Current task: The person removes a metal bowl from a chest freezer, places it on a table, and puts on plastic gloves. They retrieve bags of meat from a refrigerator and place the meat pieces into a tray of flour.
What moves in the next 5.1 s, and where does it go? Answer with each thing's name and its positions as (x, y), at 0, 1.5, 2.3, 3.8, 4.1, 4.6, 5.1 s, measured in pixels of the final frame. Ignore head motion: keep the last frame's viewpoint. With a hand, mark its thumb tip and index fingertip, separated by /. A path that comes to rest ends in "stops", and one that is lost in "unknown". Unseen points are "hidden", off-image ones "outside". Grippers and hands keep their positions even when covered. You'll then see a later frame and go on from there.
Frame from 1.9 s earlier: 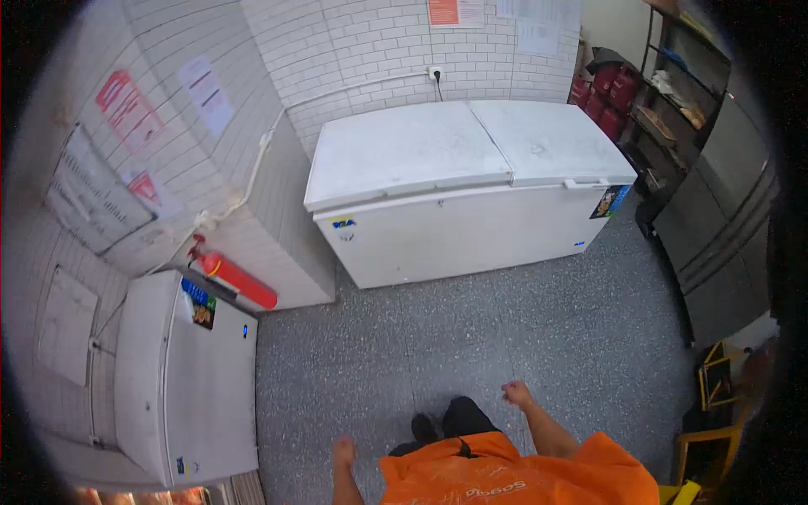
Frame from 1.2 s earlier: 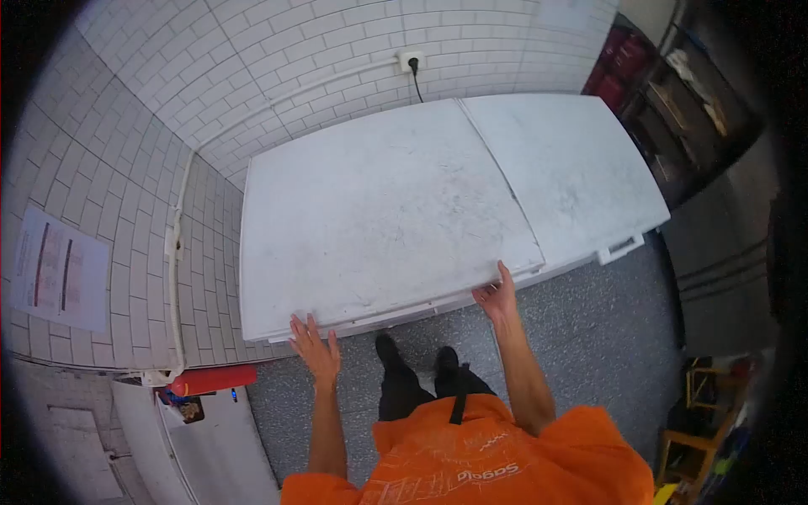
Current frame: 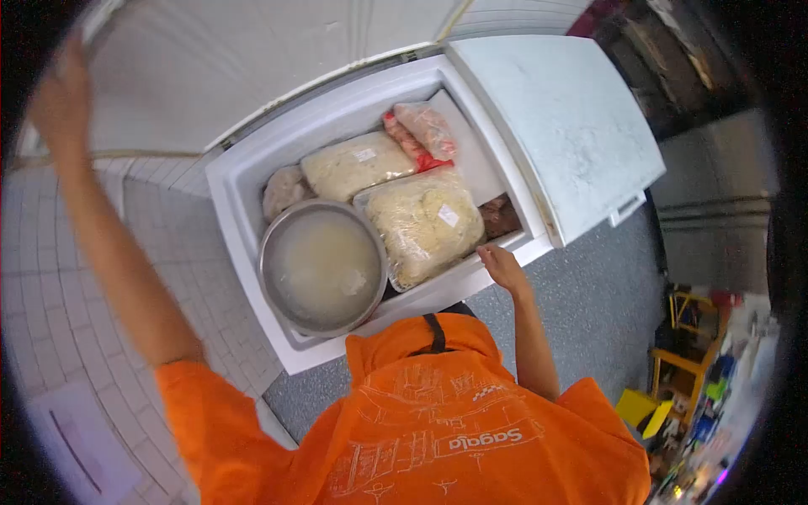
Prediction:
white chest freezer lid: (252, 63) (260, 37) (260, 37) (260, 37) (279, 37) (416, 98) (401, 181)
large metal bowl: (323, 268) (353, 232) (604, 172) (605, 164) stops
right hand: (481, 248)/(484, 251) (426, 150)/(430, 165) (656, 165)/(650, 184) (541, 295)/(529, 306) (539, 347)/(525, 356) (528, 368)/(519, 373) (580, 357)/(571, 361)

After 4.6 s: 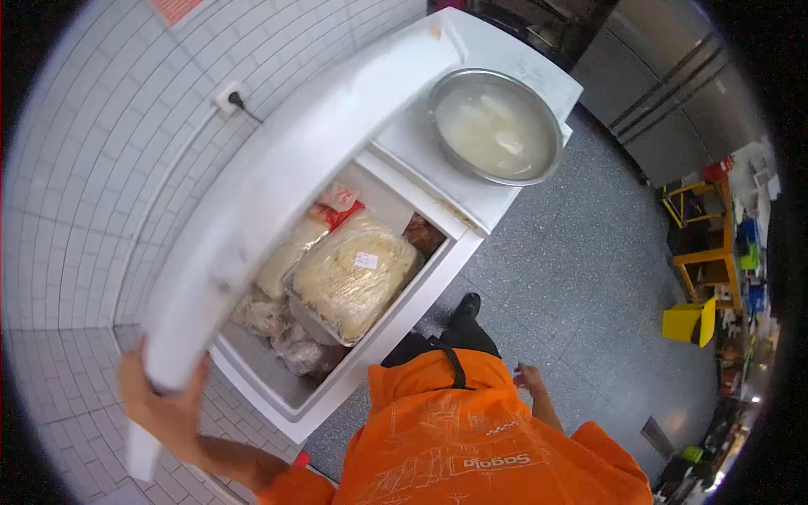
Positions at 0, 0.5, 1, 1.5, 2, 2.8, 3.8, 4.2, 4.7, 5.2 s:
white chest freezer lid: (271, 183) (300, 256) (326, 235) (326, 235) (326, 235) hidden hidden hidden hidden hidden
large metal bowl: (495, 128) (495, 128) (495, 128) (495, 125) (532, 136) (693, 325) (664, 496) outside outside outside
left hand: (196, 359)/(141, 338) (357, 387)/(323, 329) (342, 266)/(331, 272) (442, 128)/(446, 138) (486, 118)/(493, 135) (700, 273)/(695, 272) (685, 476)/(681, 477) (680, 494)/(677, 493) (675, 503)/(672, 502) (671, 502)/(668, 503)
right hand: (521, 361)/(515, 369) (577, 324)/(570, 332) (588, 217)/(583, 223) (544, 93)/(540, 104) (583, 124)/(575, 133) (705, 366)/(698, 363) outside outside stops

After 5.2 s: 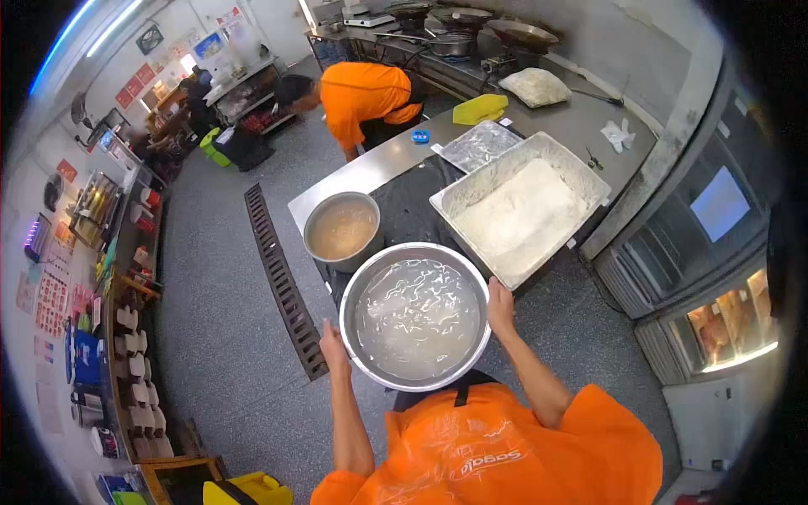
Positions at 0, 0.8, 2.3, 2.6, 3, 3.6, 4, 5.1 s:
large metal bowl: (415, 316) (423, 281) stops
clear plastic glove: hidden hidden (625, 123) (625, 123) (618, 138) (614, 143) (610, 130) (604, 118)
left hand: (325, 319)/(343, 333) (339, 293)/(339, 296) (656, 171)/(656, 177) (631, 139)/(633, 145) (601, 133)/(595, 137) (602, 132)/(596, 136) (603, 140)/(599, 146) (589, 107)/(582, 106)
right hand: (496, 277)/(489, 291) (500, 288)/(494, 301) (637, 229)/(635, 232) (629, 159)/(627, 160) (613, 135)/(615, 128) (605, 144)/(598, 139) (605, 127)/(600, 127) (623, 119)/(621, 120)

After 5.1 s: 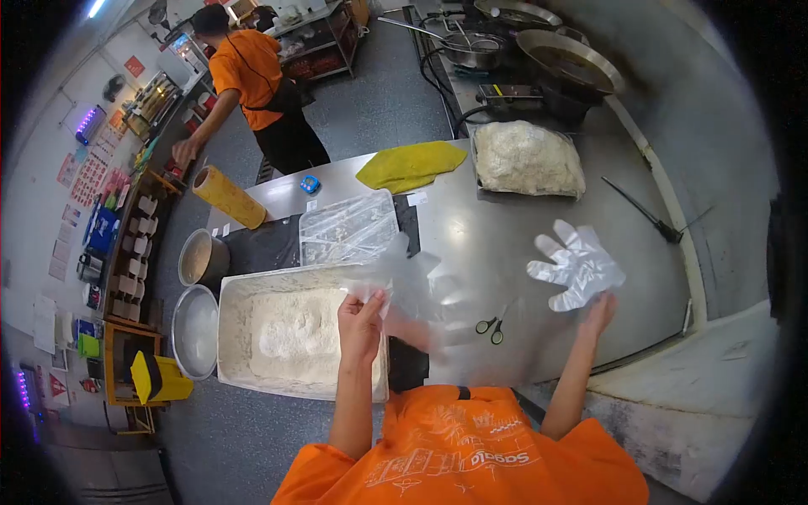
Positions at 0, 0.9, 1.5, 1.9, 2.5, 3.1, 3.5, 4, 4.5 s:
clear plastic glove: (404, 288) (387, 312) (445, 427) (463, 360) (445, 331) (424, 322) (433, 339) (439, 324) (419, 339)
left hand: (379, 291)/(376, 279) (338, 316)/(331, 299) (446, 407)/(463, 414) (492, 333)/(490, 326) (460, 321)/(457, 309) (460, 324)/(452, 308) (423, 336)/(422, 317) (431, 339)/(424, 317) (421, 309)/(413, 303)
right hand: (607, 290)/(609, 286) (542, 292)/(540, 285) (538, 297)/(537, 288) (501, 318)/(497, 310) (479, 322)/(477, 319) (476, 320)/(479, 307) (463, 339)/(467, 330) (484, 304)/(483, 305) (492, 306)/(495, 311)

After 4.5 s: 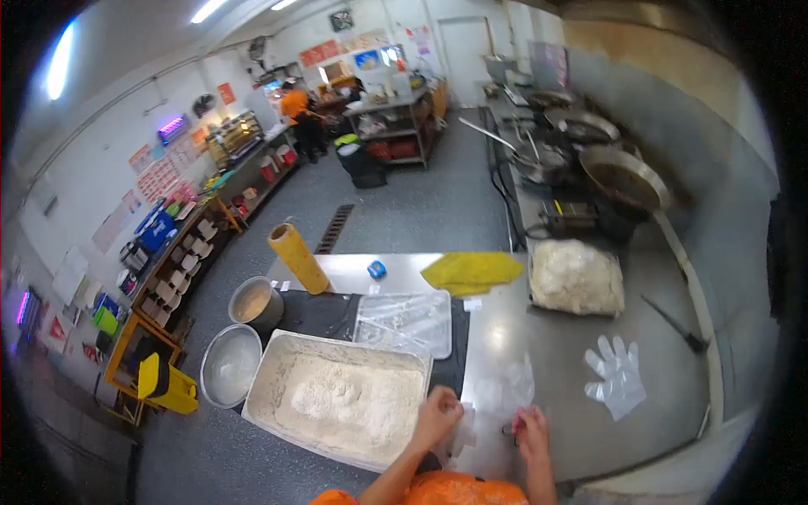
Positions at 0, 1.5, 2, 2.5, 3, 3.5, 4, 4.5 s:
clear plastic glove: (454, 427) (474, 411) (472, 422) (481, 438) (491, 453) (500, 466) (492, 448) (481, 413)
left hand: (462, 402)/(456, 396) (464, 401)/(461, 395) (516, 437)/(517, 431) (515, 439)/(514, 436) (515, 446)/(513, 443) (520, 454)/(523, 443) (508, 428)/(520, 403) (464, 399)/(464, 396)
right hand: (523, 408)/(525, 413) (525, 414)/(527, 410) (548, 391)/(527, 379) (543, 386)/(523, 377) (506, 405)/(504, 384) (498, 399)/(498, 390) (520, 409)/(511, 393) (506, 408)/(508, 400)

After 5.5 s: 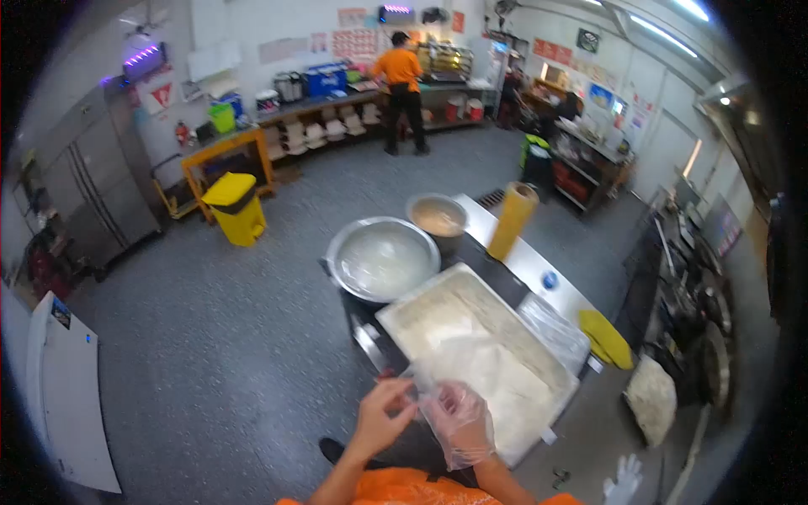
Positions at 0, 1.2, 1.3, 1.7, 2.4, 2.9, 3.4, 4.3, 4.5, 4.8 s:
clear plastic glove: (448, 372) (256, 213) (254, 204) (281, 161) (388, 133) (461, 138) (541, 151) hidden hidden hidden
left hand: (412, 404)/(409, 382) (256, 215)/(255, 217) (256, 202)/(255, 205) (287, 162)/(289, 164) (393, 135)/(396, 138) (466, 135)/(465, 142) (543, 151)/(543, 162) (627, 185)/(622, 198) (640, 194)/(638, 207) (657, 209)/(652, 221)
right hand: (432, 398)/(442, 383) (256, 187)/(260, 193) (257, 185)/(262, 190) (282, 151)/(287, 158) (394, 132)/(396, 136) (457, 134)/(457, 138) (531, 143)/(530, 145) (612, 176)/(611, 179) (624, 190)/(625, 192) (651, 196)/(652, 199)

